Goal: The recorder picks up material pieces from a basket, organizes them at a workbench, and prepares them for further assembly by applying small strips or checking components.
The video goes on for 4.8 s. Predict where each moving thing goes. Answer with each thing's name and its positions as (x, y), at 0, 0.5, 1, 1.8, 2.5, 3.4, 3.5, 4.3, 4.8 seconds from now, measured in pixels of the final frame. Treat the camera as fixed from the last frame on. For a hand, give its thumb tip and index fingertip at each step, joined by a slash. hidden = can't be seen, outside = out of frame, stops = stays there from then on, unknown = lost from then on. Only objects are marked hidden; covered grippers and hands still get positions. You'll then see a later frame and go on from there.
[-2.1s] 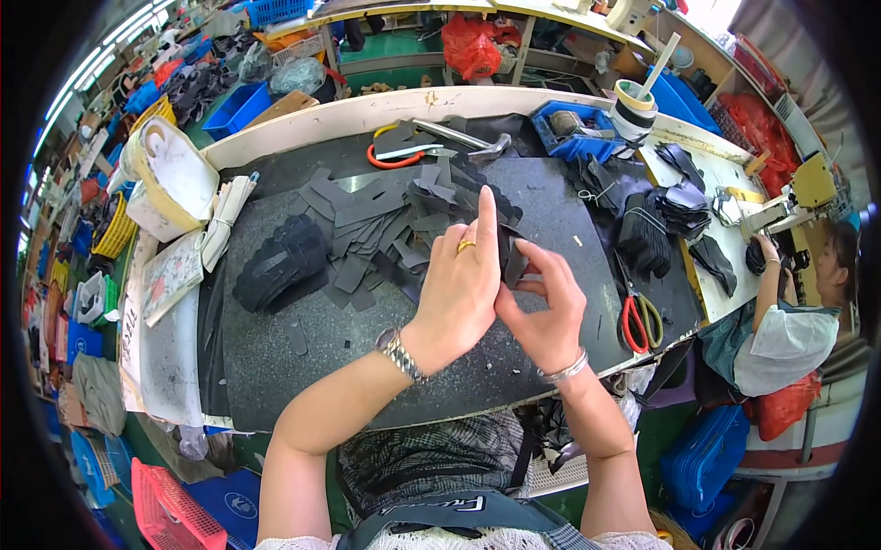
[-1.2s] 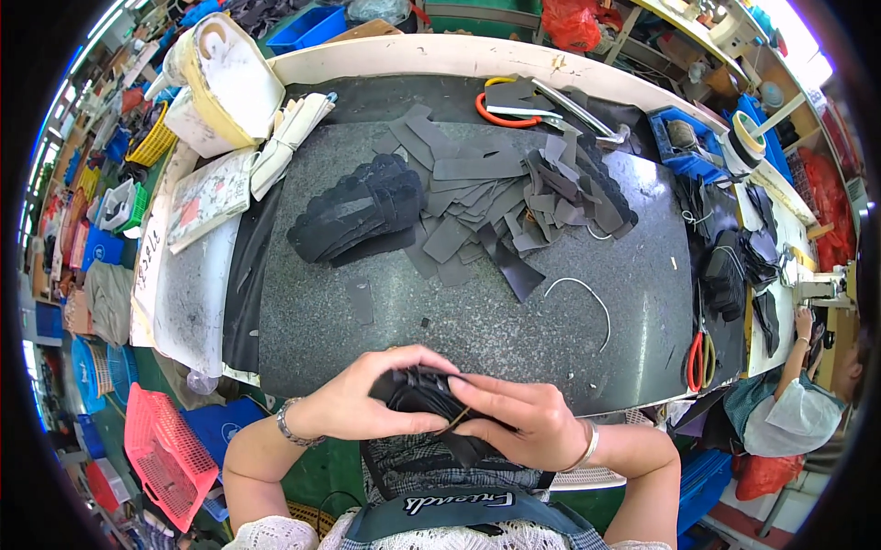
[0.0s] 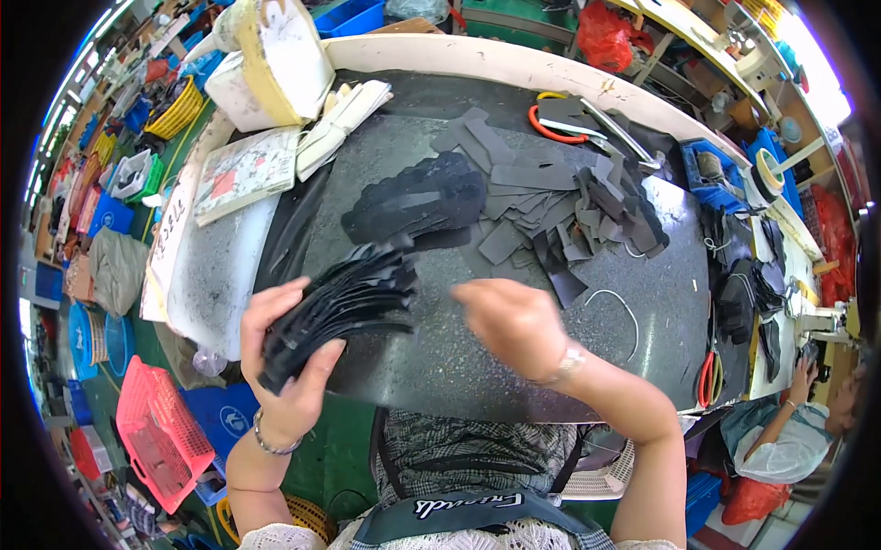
bundle of black fabric pieces: (337, 309) (455, 251) stops
tapered black fabric piece: (562, 272) (562, 272) (550, 348) (533, 353) (563, 344) (605, 332) stops
small gray strip: hidden (604, 298) (635, 333) (538, 360) (559, 352) (601, 340) stops
small gray strip: hidden hidden hidden hidden hidden (563, 270) (563, 270) (594, 286) (597, 300)
left hand: (341, 340)/(308, 299) (528, 359)/(541, 320) (508, 352)/(519, 341) (509, 430)/(527, 391) (496, 384)/(506, 339) (526, 284)/(565, 242) (520, 276)/(558, 239) (536, 272)/(545, 261) (517, 315)/(531, 279)
right hand: (478, 314)/(469, 299) (621, 309)/(623, 291) (642, 341)/(641, 336) (551, 357)/(554, 353) (576, 361)/(581, 338) (576, 274)/(576, 257) (578, 278)/(578, 263) (616, 283)/(613, 285) (620, 297)/(619, 295)

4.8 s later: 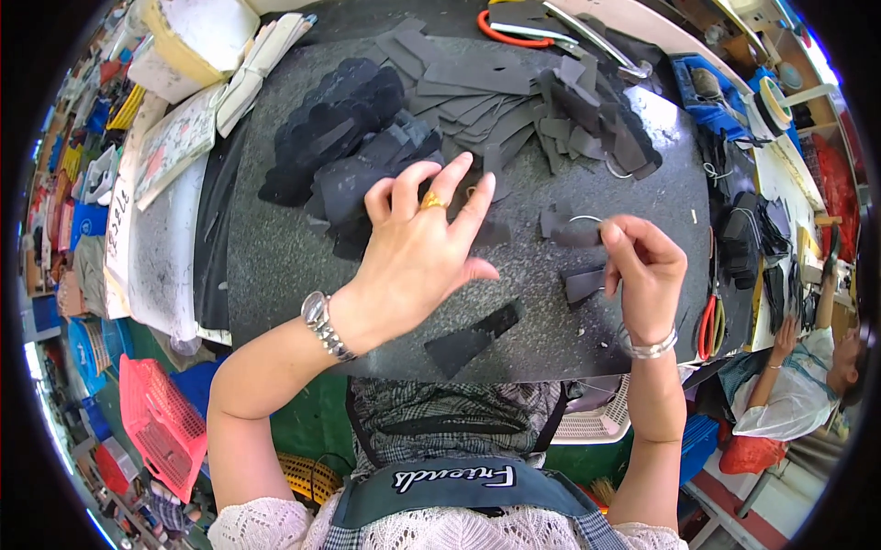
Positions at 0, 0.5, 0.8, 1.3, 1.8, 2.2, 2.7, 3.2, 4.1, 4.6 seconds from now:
tapered black fabric piece: (471, 338) (468, 359) (469, 360) (512, 328) hidden hidden hidden hidden hidden hidden
small gray strip: (577, 232) (463, 349) (459, 350) (504, 339) hidden hidden hidden hidden hidden hidden
tapered black fabric piece: hidden hidden hidden hidden hidden (402, 179) (402, 174) (417, 205) (466, 280) (456, 279)
small gray strip: hidden hidden hidden hidden hidden hidden hidden hidden (492, 287) (471, 294)
left hand: (474, 254)/(486, 208) (427, 402)/(458, 378) (422, 400)/(452, 377) (404, 357)/(420, 329) (350, 217)/(354, 191) (347, 193)/(349, 184) (346, 175)/(346, 176) (396, 242)/(400, 219) (444, 348)/(456, 317) (432, 348)/(452, 323)
right hand: (606, 229)/(604, 227) (481, 345)/(480, 329) (476, 345)/(475, 334) (523, 343)/(529, 318) (464, 268)/(449, 251) (429, 273)/(410, 246) (399, 270)/(392, 251) (444, 276)/(434, 254) (512, 284)/(507, 272) (477, 283)/(484, 280)

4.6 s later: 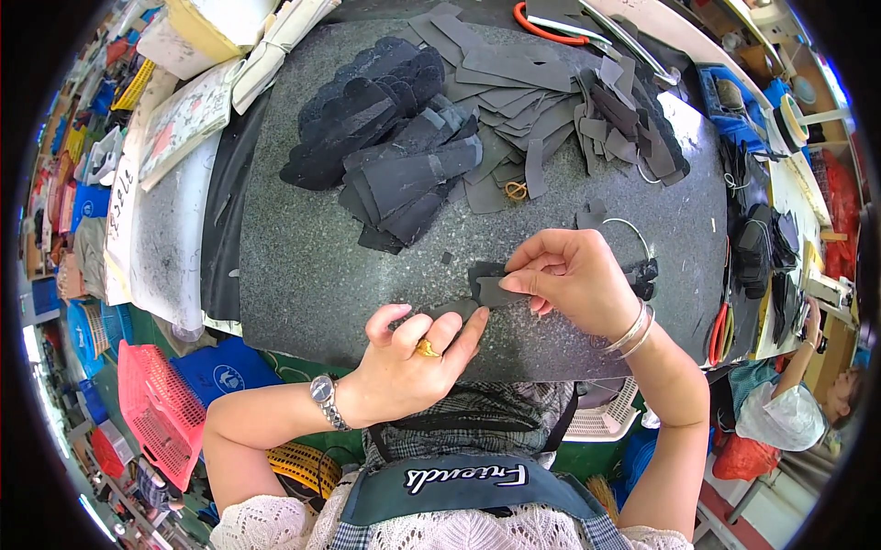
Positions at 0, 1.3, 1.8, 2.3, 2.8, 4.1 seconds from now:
tapered black fabric piece: (489, 275) (519, 356) (615, 292) hidden hidden hidden
small gray strip: (501, 291) (494, 373) (598, 299) hidden hidden hidden
tapered black fabric piece: hidden (510, 279) (515, 263) (515, 263) (500, 258) hidden
small gray strip: hidden hidden hidden (546, 282) (492, 272) (610, 294)
left hand: (455, 344)/(479, 320) (491, 254)/(489, 256) (504, 335)/(508, 318) (441, 337)/(472, 319) (453, 335)/(476, 303) (474, 354)/(489, 325)
right hand: (508, 280)/(513, 277) (562, 331)/(560, 317) (620, 311)/(620, 291) (574, 282)/(574, 275) (518, 267)/(528, 259) (610, 234)/(603, 199)

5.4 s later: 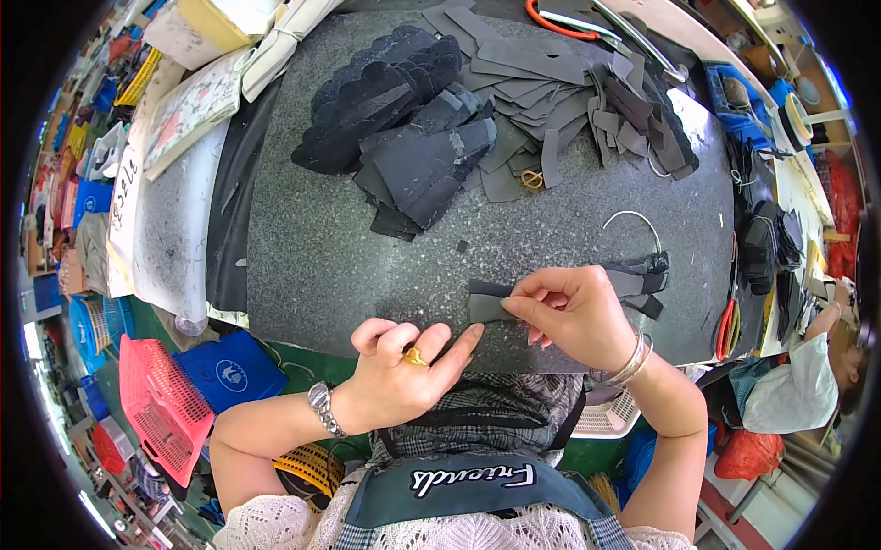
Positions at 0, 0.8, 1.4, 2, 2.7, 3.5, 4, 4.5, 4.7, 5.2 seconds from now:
tapered black fabric piece: (493, 290) (631, 277) hidden hidden hidden hidden hidden hidden hidden hidden
small gray strip: (491, 308) (614, 285) (615, 285) hidden hidden hidden hidden hidden hidden hidden
tapered black fabric piece: hidden hidden (502, 305) (488, 305) (490, 306) (635, 282) stops
small gray strip: (551, 157) (551, 157) (552, 163) (508, 336) (487, 310) (615, 282) stops
tapered black fabric piece: hidden hidden hidden hidden hidden hidden (439, 168) (507, 288) stops
left hand: (452, 358)/(471, 335) (409, 199)/(420, 160) (457, 331)/(476, 306) (464, 342)/(488, 330) (439, 363)/(458, 345) (381, 180)/(396, 151) (397, 190)/(412, 178) (543, 232)/(579, 191) (538, 233)/(572, 197) (547, 224)/(577, 196)
right hand: (509, 307)/(513, 310) (647, 275)/(657, 240) (563, 145)/(542, 100) (539, 326)/(533, 313) (524, 305)/(540, 281) (453, 251)/(431, 207) (639, 119)/(647, 108) (610, 215)/(612, 189) (630, 216)/(631, 202) (619, 189)/(626, 160)

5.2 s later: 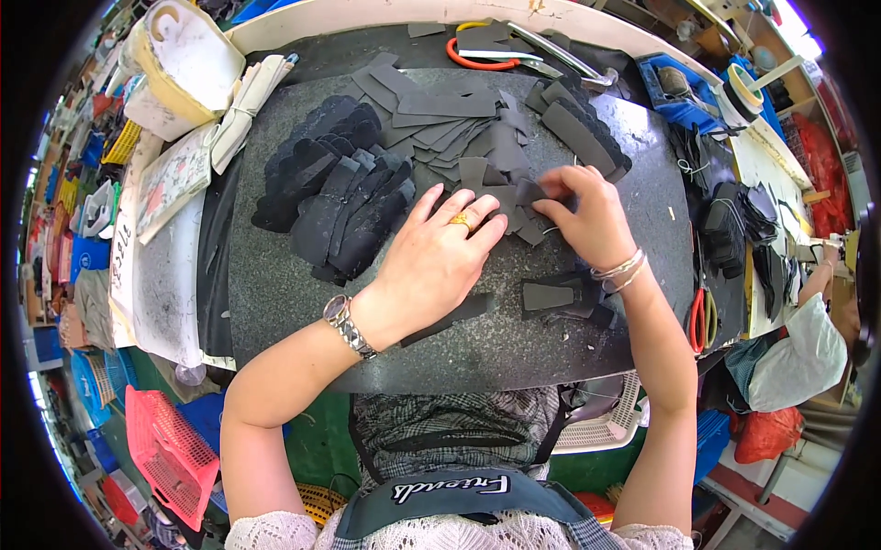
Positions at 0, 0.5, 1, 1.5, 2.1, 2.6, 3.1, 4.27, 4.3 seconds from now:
tapered black fabric piece: (452, 316) (452, 316) (452, 316) (426, 324) (439, 321) (437, 316) (428, 320) hidden hidden
small gray strip: hidden (512, 238) (532, 230) (437, 316) (430, 319) (429, 327) (430, 325) (536, 267) (536, 267)
left hand: (478, 253)/(501, 222) (504, 222)/(511, 212) (489, 229)/(507, 221) (399, 380)/(409, 360) (404, 374)/(404, 369) (402, 384)/(407, 367) (407, 375)/(417, 342) (357, 300)/(370, 274) (355, 296)/(369, 270)
right hand: (548, 206)/(550, 177) (532, 230)/(528, 223) (556, 225)/(559, 215) (462, 306)/(463, 295) (450, 311)/(457, 299) (445, 315)/(456, 304) (442, 328)/(439, 298) (425, 325)/(406, 299) (419, 335)/(399, 312)

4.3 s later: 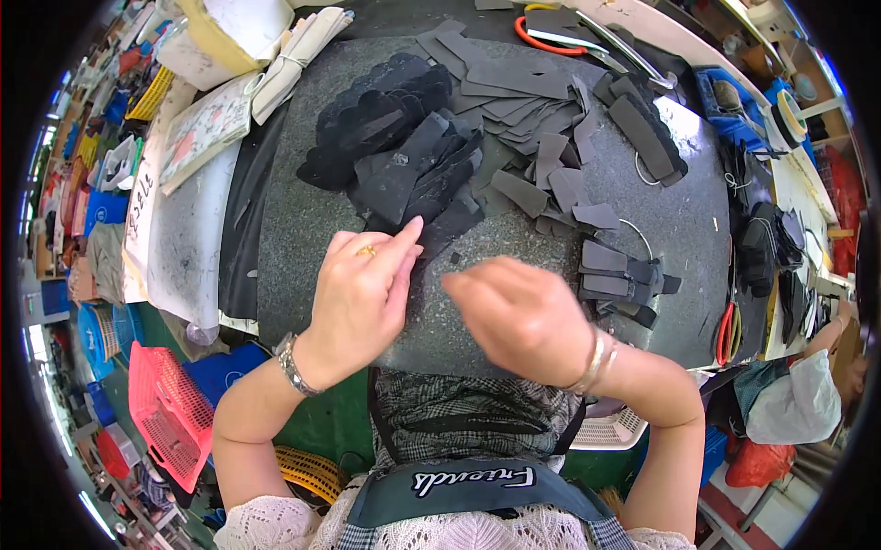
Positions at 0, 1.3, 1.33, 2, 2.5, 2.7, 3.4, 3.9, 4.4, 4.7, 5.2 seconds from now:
tapered black fabric piece: (447, 227) (498, 307) (498, 307) (498, 307) (474, 303) (473, 304) hidden hidden hidden hidden hidden
small gray strip: hidden (553, 238) (547, 243) (521, 234) (475, 310) (470, 310) hidden hidden hidden hidden hidden
tapered black fabric piece: hidden hidden hidden (443, 236) (443, 236) (443, 236) (451, 241) (471, 331) stops
small gray strip: hidden hidden hidden hidden hidden hidden hidden (536, 210) (508, 245) (473, 260) (485, 319)
left hand: (405, 265)/(426, 239) (545, 248)/(559, 221) (544, 251)/(556, 231) (447, 258)/(455, 248) (439, 357)/(458, 338) (436, 360)/(452, 341) (415, 308)/(433, 278) (493, 237)/(518, 194) (493, 248)/(497, 246) (441, 251)/(460, 256) (425, 378)/(445, 369)
right hand: (473, 313)/(457, 286) (597, 232)/(589, 228) (590, 235)/(582, 231) (531, 253)/(552, 192) (492, 305)/(495, 301) (485, 305)/(492, 301) (573, 269)/(572, 221) (561, 218)/(561, 207) (525, 262)/(521, 231) (511, 282)/(491, 265) (501, 315)/(500, 311)

